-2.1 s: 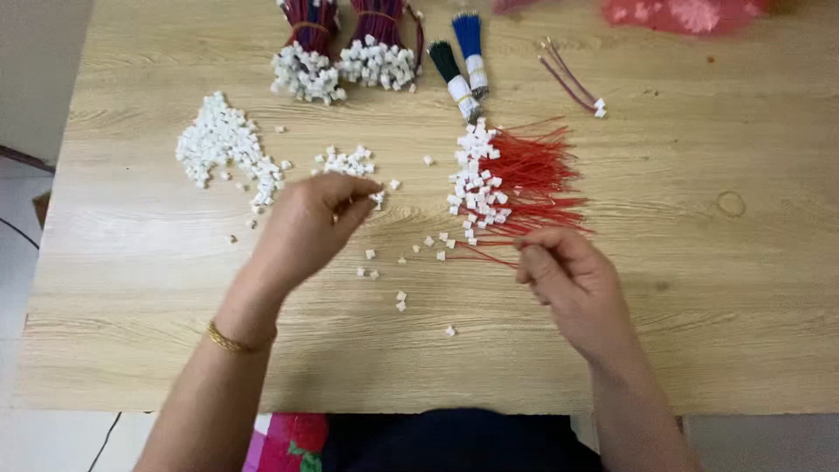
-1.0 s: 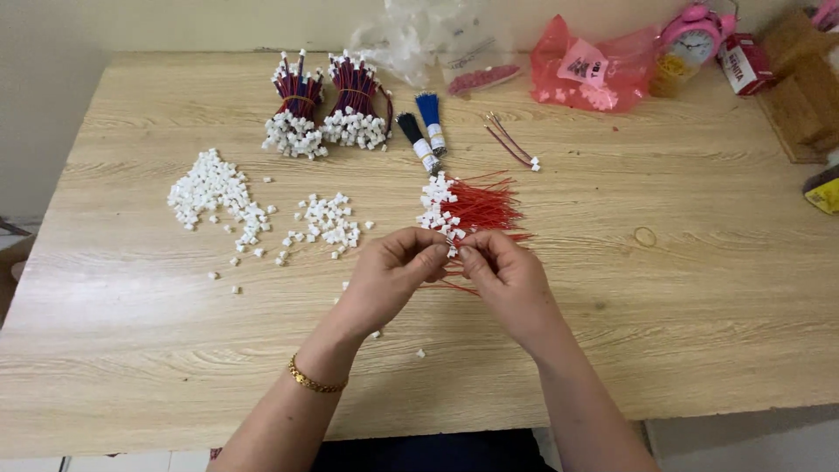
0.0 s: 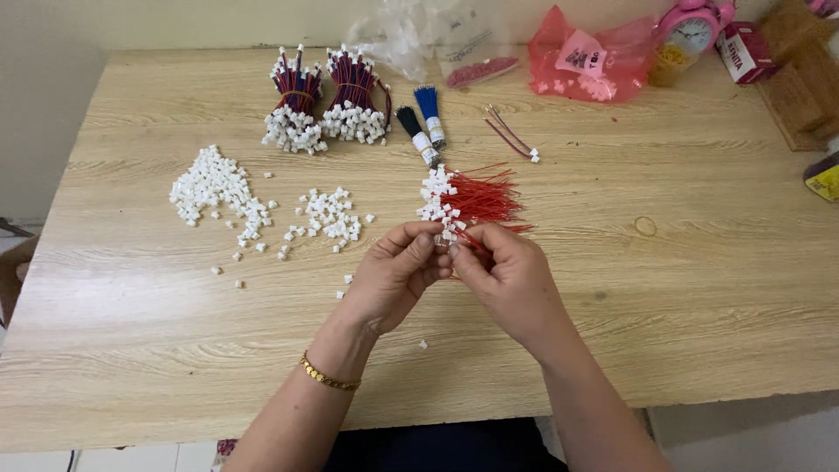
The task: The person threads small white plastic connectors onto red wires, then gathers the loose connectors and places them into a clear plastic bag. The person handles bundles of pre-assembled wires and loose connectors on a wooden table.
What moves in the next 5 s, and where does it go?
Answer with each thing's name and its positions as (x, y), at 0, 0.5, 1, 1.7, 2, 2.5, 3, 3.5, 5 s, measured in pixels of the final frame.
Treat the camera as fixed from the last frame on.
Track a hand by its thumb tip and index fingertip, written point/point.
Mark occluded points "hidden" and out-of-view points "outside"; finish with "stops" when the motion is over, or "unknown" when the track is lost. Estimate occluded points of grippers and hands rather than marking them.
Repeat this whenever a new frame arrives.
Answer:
small bunch of red wires: (467, 241) (468, 239) (472, 241) (495, 221) (494, 246) (459, 260) (456, 258) (462, 255) (474, 252)
small white connector: (439, 240) (441, 242) (457, 239) hidden hidden hidden hidden hidden hidden
left hand: (427, 237)/(440, 228) (430, 243)/(441, 234) (439, 243)/(449, 234) (430, 209)/(434, 200) (401, 258)/(399, 246) (406, 261)/(406, 250) (438, 260)/(442, 255) (443, 256)/(447, 253) (432, 258)/(439, 244)
right hand: (454, 251)/(450, 250) (458, 247)/(463, 251) (457, 251)/(462, 252) (515, 213)/(499, 218) (495, 250)/(490, 250) (455, 264)/(450, 264) (449, 268)/(449, 261) (452, 258)/(450, 266) (460, 262)/(460, 256)

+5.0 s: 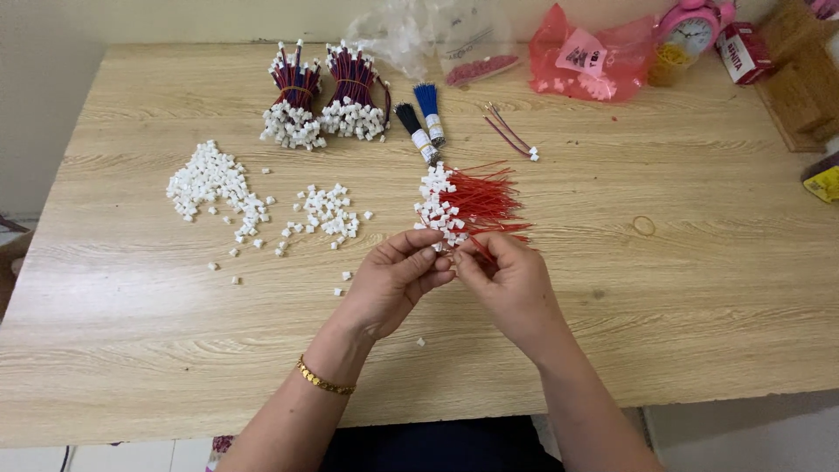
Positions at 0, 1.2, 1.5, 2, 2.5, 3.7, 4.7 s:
small bunch of red wires: (475, 246) (493, 234) (514, 257) (490, 266) (471, 264) (460, 265) (466, 260)
small white connector: (419, 341) (419, 341) (419, 341) hidden hidden (445, 269) (440, 258)
left hand: (432, 253)/(439, 238) (428, 255)/(440, 241) (384, 312)/(387, 298) (408, 351)/(407, 357) (376, 269)/(378, 257) (442, 263)/(445, 255) (430, 256)/(440, 247)
right hand: (460, 256)/(461, 250) (513, 223)/(500, 224) (520, 256)/(511, 261) (496, 270)/(489, 275) (477, 267)/(467, 263) (447, 270)/(446, 264) (459, 269)/(459, 275)

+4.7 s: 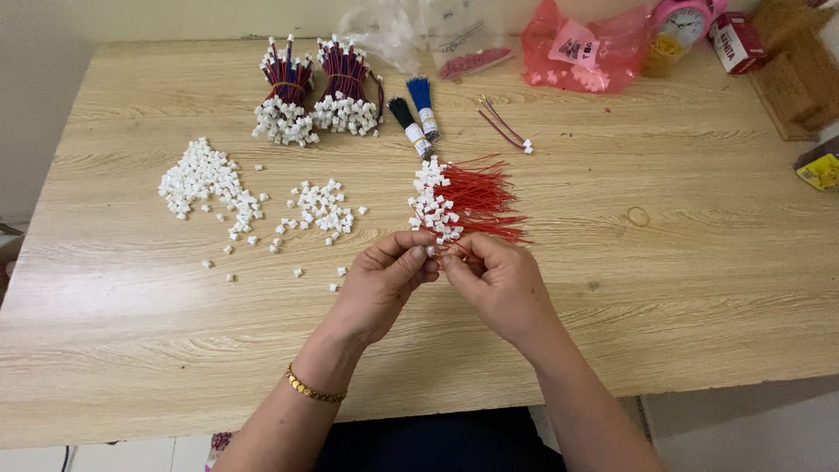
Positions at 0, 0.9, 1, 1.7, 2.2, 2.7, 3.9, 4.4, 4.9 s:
small bunch of red wires: (456, 252) (447, 235) (447, 229) (462, 227) (456, 231) stops
left hand: (421, 249)/(431, 240) (426, 238)/(431, 227) (388, 215)/(390, 198) (354, 212)/(354, 217) (409, 219)/(418, 209) (418, 233)/(426, 222) (427, 235)/(434, 223) (435, 232)/(440, 224) (349, 227)/(353, 202)
right hand: (449, 261)/(449, 267) (440, 251)/(441, 248) (440, 241)/(439, 245) (461, 233)/(458, 235) (451, 239)/(448, 239) (443, 243)/(445, 248) (447, 245)/(450, 244) (451, 238)/(451, 242) (451, 239)/(453, 238)

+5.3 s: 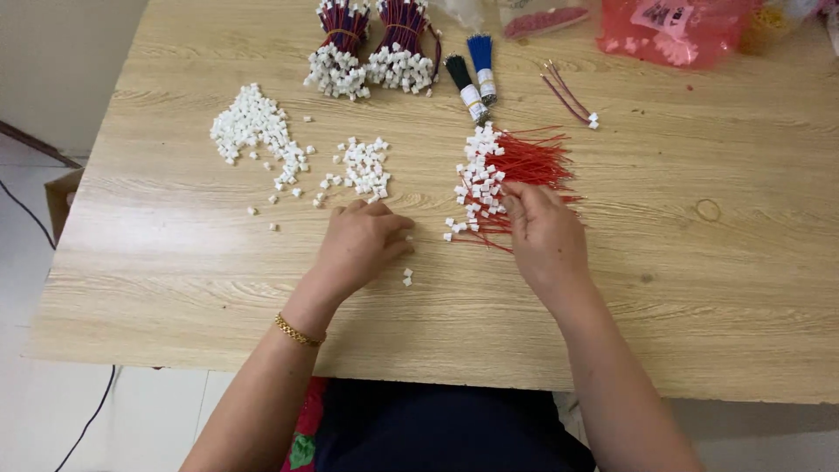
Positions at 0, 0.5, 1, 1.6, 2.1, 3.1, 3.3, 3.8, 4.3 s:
small bunch of red wires: (514, 195) (488, 212) (497, 216) (492, 213) (498, 200) hidden hidden hidden hidden
left hand: (405, 246)/(408, 228) (450, 210)/(450, 193) (466, 217)/(469, 200) (474, 222)/(474, 206) (439, 217)/(441, 179) (371, 284)/(374, 268) stops
right hand: (510, 200)/(506, 193) (477, 220)/(476, 214) (489, 222)/(489, 223) (485, 224)/(488, 227) (495, 206)/(492, 200) (405, 275)/(406, 258) (386, 251)/(388, 233) (395, 215)/(395, 209) (387, 209)/(384, 198)

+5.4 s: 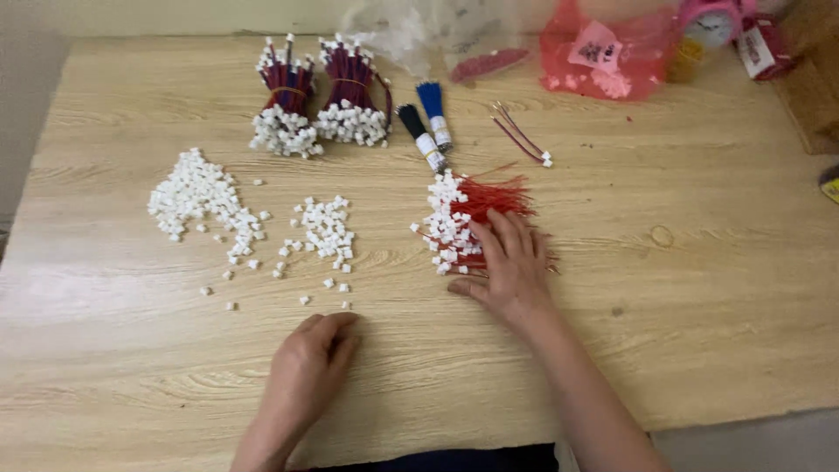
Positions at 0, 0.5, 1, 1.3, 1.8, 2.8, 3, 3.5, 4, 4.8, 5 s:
clear plastic bag: (391, 34) (391, 34) (391, 34) (391, 34) (391, 34) (391, 34) (391, 34) (391, 34) outside (44, 335) (83, 332)
left hand: (355, 339)/(356, 322) (350, 341)/(350, 327) (349, 340)/(349, 321) (347, 338)/(351, 321) (350, 335)/(352, 317) (341, 343)/(345, 322) (346, 345)/(349, 321) (350, 345)/(351, 321) (346, 338)/(347, 311) (19, 411)/(11, 397) (70, 395)/(57, 382)
right hand: (451, 284)/(474, 222) (405, 258)/(403, 229) (349, 218)/(300, 206) (369, 211)/(349, 186) (374, 213)/(364, 199) (310, 197)/(307, 184) (286, 192)/(289, 179) (377, 76)/(384, 56) (392, 5)/outside (343, 209)/(331, 201) (344, 213)/(338, 201)

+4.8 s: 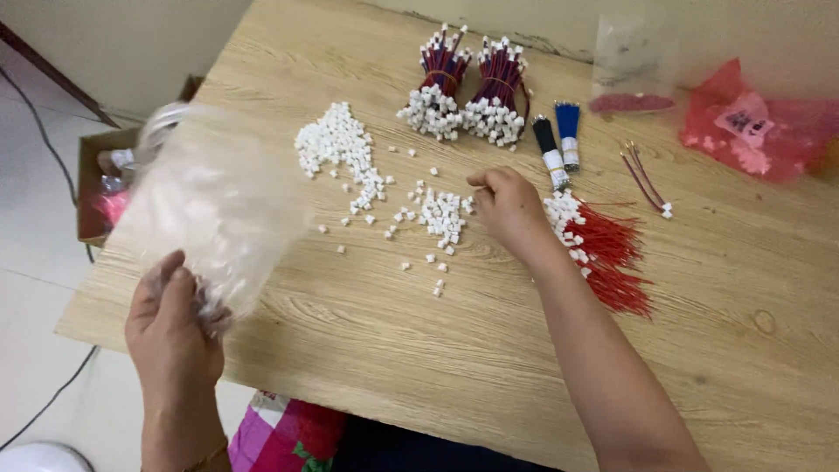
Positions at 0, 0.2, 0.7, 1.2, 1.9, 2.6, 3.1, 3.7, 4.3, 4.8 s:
clear plastic bag: (216, 216) (235, 226) (244, 203) (247, 200) (250, 203) (254, 203) stops
small heap of white connectors: (442, 214) (442, 214) (442, 214) (442, 214) (442, 214) (450, 223) (459, 220) stops
left hand: (186, 271)/(181, 257) (214, 273)/(207, 259) (240, 258)/(230, 247) (246, 256)/(235, 246) (243, 262)/(236, 251) (247, 262)/(240, 250) (253, 262)/(248, 251) stops
right hand: (481, 192)/(470, 182) (478, 195)/(470, 184) (489, 209)/(477, 203) (483, 211)/(479, 211) (493, 181)/(489, 184) (481, 207)/(472, 212) (524, 222)/(507, 214) (493, 263)/(491, 249) (476, 255)/(480, 255) (464, 268)/(471, 262)

